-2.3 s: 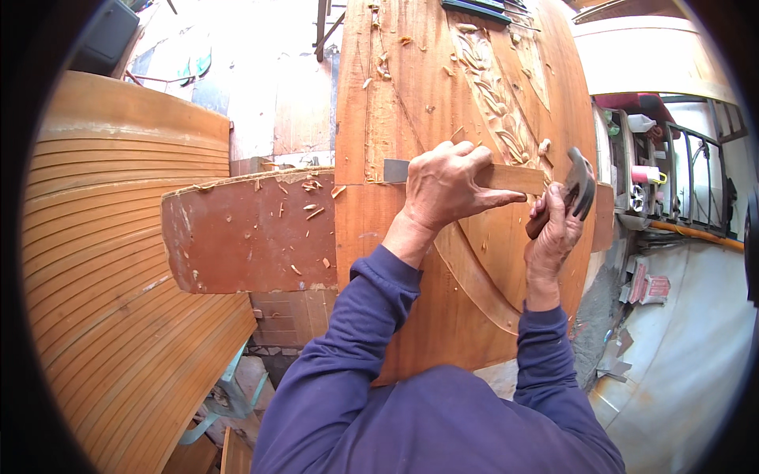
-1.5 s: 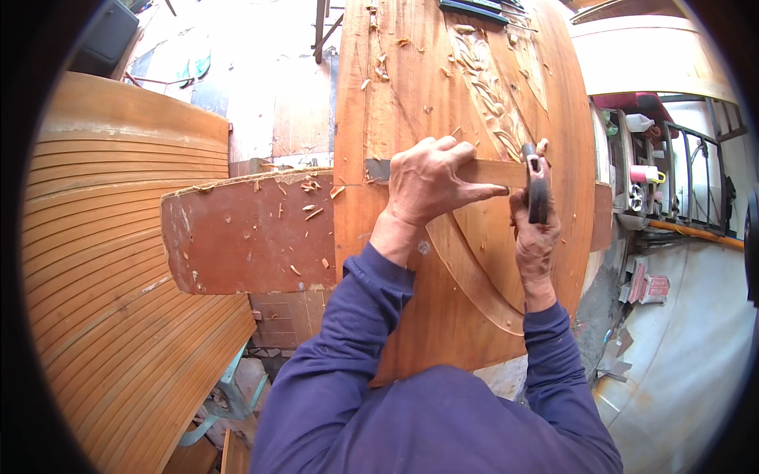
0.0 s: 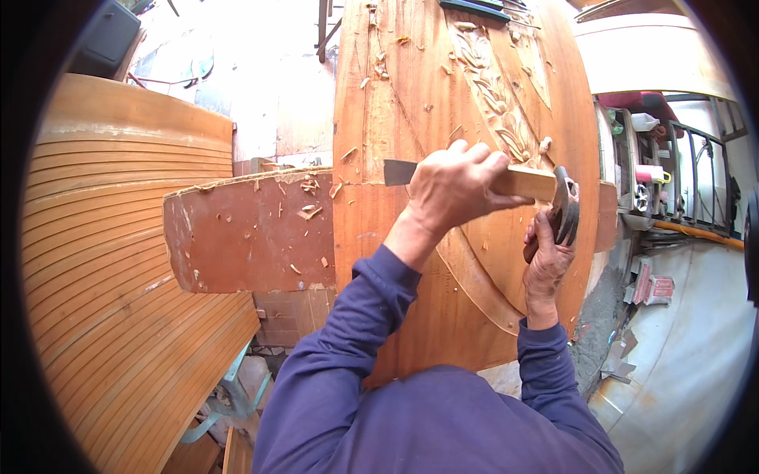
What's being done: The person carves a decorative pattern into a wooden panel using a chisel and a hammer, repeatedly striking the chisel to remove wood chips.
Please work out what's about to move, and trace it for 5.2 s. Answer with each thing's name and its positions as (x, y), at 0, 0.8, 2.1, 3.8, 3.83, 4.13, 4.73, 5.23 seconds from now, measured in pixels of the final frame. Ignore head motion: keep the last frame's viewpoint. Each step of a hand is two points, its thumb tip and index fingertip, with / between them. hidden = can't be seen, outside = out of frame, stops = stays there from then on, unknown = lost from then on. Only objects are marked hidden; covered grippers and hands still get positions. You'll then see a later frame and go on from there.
wide flat chisel with wooden handle: (500, 180) (486, 172) (477, 172) (476, 185) (482, 192) (499, 180) stops
short-handled claw hammer: (562, 211) (584, 181) (564, 180) (532, 207) (538, 212) (566, 227) (559, 199) (572, 202)
left hand: (519, 198)/(493, 168) (514, 189)/(477, 168) (504, 195)/(467, 167) (496, 202)/(464, 173) (502, 205)/(470, 177) (520, 206)/(494, 174) (519, 198)/(487, 168) (519, 203)/(484, 170)
right hand: (538, 217)/(546, 206) (573, 172)/(578, 164) (542, 183)/(548, 176) (511, 216)/(535, 189) (513, 222)/(538, 195) (547, 230)/(552, 221) (539, 204)/(554, 185) (544, 202)/(552, 189)

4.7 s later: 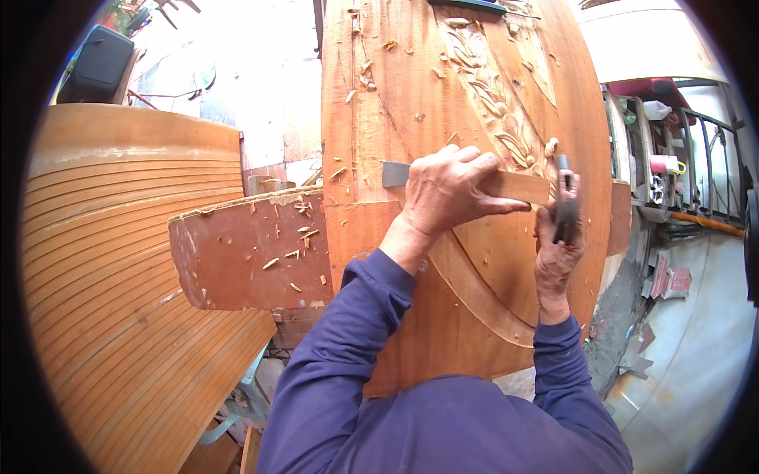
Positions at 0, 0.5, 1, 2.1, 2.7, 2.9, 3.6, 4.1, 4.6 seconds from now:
wide flat chisel with wooden handle: (495, 184) (495, 190) (483, 185) (487, 192) (483, 192) (482, 186) stops
short-handled claw hammer: (565, 206) (579, 208) (551, 205) (583, 218) (574, 222) (550, 207) (566, 209) (582, 222) (589, 208)
left hand: (520, 209)/(484, 178) (520, 214)/(481, 181) (509, 210)/(476, 178) (514, 217)/(481, 182) (507, 216)/(473, 181) (506, 212)/(470, 177) stops
right hand: (543, 212)/(559, 191) (549, 210)/(558, 195) (530, 213)/(537, 205) (539, 218)/(560, 200) (546, 219)/(558, 209) (533, 214)/(538, 208) (536, 211)/(550, 192) (544, 211)/(545, 209) (565, 201)/(577, 191)

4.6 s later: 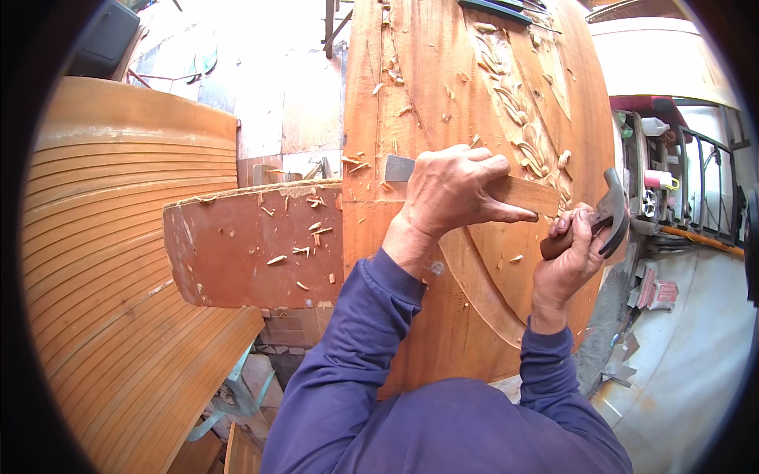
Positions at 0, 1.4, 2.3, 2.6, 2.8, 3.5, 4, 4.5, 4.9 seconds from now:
wide flat chisel with wooden handle: (503, 190) (493, 179) (501, 237) (522, 208) (511, 184) stops
short-handled claw hammer: (602, 220) (553, 212) (558, 247) (574, 255) (592, 241) (557, 214) (561, 214) (572, 217) (587, 225)
left hand: (526, 217)/(494, 179) (519, 193)/(483, 166) (519, 255)/(493, 223) (535, 232)/(511, 197) (532, 211)/(500, 177) (520, 212)/(489, 175) (525, 214)/(492, 176) (529, 217)/(496, 177) (528, 210)/(496, 171)
right hand: (581, 213)/(591, 204) (534, 215)/(538, 210) (538, 259)/(561, 236) (553, 263)/(565, 244) (576, 242)/(589, 223) (539, 223)/(562, 200) (549, 224)/(564, 207) (550, 222)/(563, 209) (543, 216)/(565, 198)

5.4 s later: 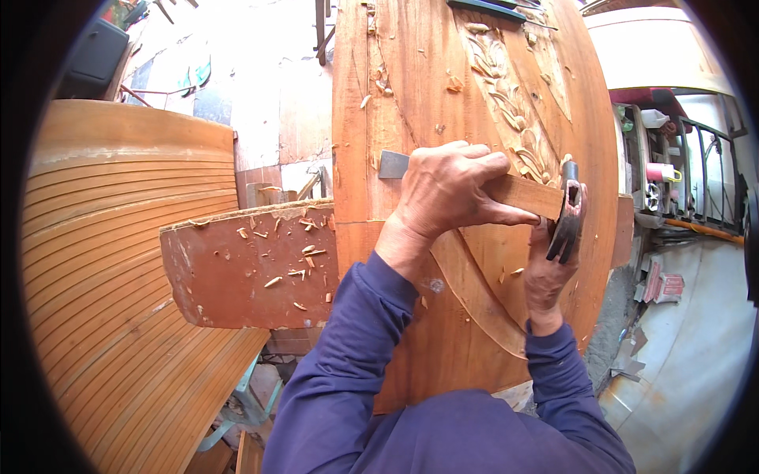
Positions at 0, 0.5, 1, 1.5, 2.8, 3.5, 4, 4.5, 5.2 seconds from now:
wide flat chisel with wooden handle: (504, 190) (502, 181) (503, 178) (493, 170) (506, 164) (504, 154) (506, 154) (500, 146) (492, 138)
short-handled claw hammer: (568, 214) (581, 217) (583, 221) (585, 210) (568, 200) (600, 210) (599, 191) (571, 176) (585, 174)
left hand: (530, 220)/(491, 181) (526, 206)/(488, 172) (526, 203)/(485, 171) (522, 196)/(481, 164) (528, 193)/(491, 157) (530, 187)/(493, 148) (532, 182)/(489, 150) (528, 177)/(486, 141) (518, 165)/(479, 128)
right hand: (555, 216)/(572, 200) (544, 213)/(561, 199) (560, 217)/(564, 211) (561, 206)/(557, 197) (553, 203)/(565, 187) (580, 202)/(584, 193) (574, 184)/(580, 168) (547, 184)/(561, 166) (555, 171)/(555, 167)

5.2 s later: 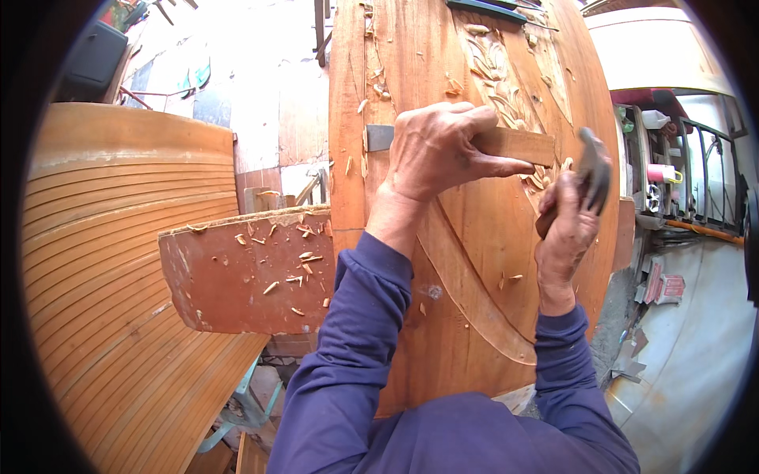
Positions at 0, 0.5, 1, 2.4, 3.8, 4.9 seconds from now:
wide flat chisel with wooden handle: (493, 142) (506, 180) (498, 169) (494, 176) (260, 106) (487, 249)
short-handled claw hammer: (588, 179) (565, 204) (597, 203) (556, 201) (555, 190) (558, 296)
left hand: (519, 170)/(481, 133) (528, 198)/(497, 158) (527, 193)/(484, 162) (522, 196)/(480, 170) (272, 135)/(246, 110) (532, 240)/(524, 208)
right hand: (557, 176)/(558, 172) (540, 210)/(553, 190) (582, 200)/(586, 196) (547, 203)/(567, 182) (545, 199)/(546, 189) (508, 277)/(496, 234)

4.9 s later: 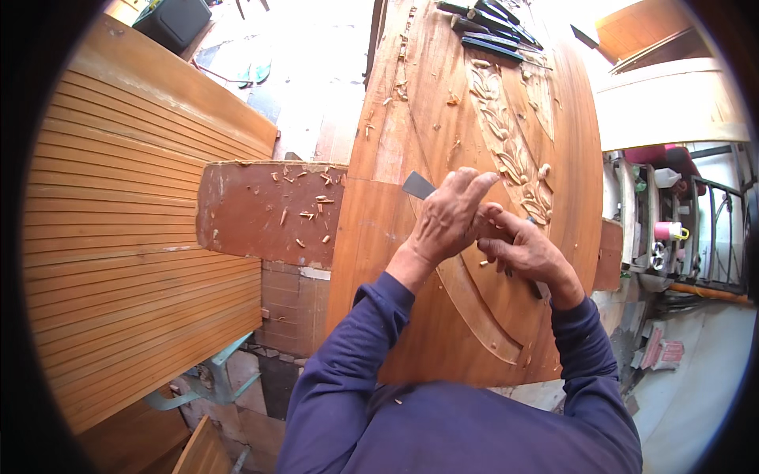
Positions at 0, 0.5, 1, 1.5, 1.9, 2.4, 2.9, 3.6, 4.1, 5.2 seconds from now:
wide flat chisel with wooden handle: (463, 213) (453, 160) (453, 153) (466, 150) (455, 140) (512, 187) (492, 289) (434, 350) (311, 194) (340, 99)
short-handled claw hammer: (530, 280) (523, 255) (523, 255) (523, 255) (523, 255) (523, 255) (523, 255) (523, 255) (523, 256) (288, 87)
left hand: (497, 204)/(493, 180) (452, 137)/(448, 156) (449, 134)/(448, 151) (463, 130)/(456, 142) (453, 123)/(448, 134) (399, 137)/(355, 98) (367, 131)/(343, 113) (443, 340)/(434, 308) (304, 187)/(297, 178) (357, 92)/(315, 87)
right hand: (480, 242)/(474, 211) (453, 164)/(453, 170) (451, 157)/(451, 164) (463, 149)/(460, 159) (453, 147)/(451, 151) (524, 199)/(519, 182) (497, 309)/(500, 284) (471, 344)/(469, 317) (520, 279)/(540, 259) (288, 61)/(275, 73)

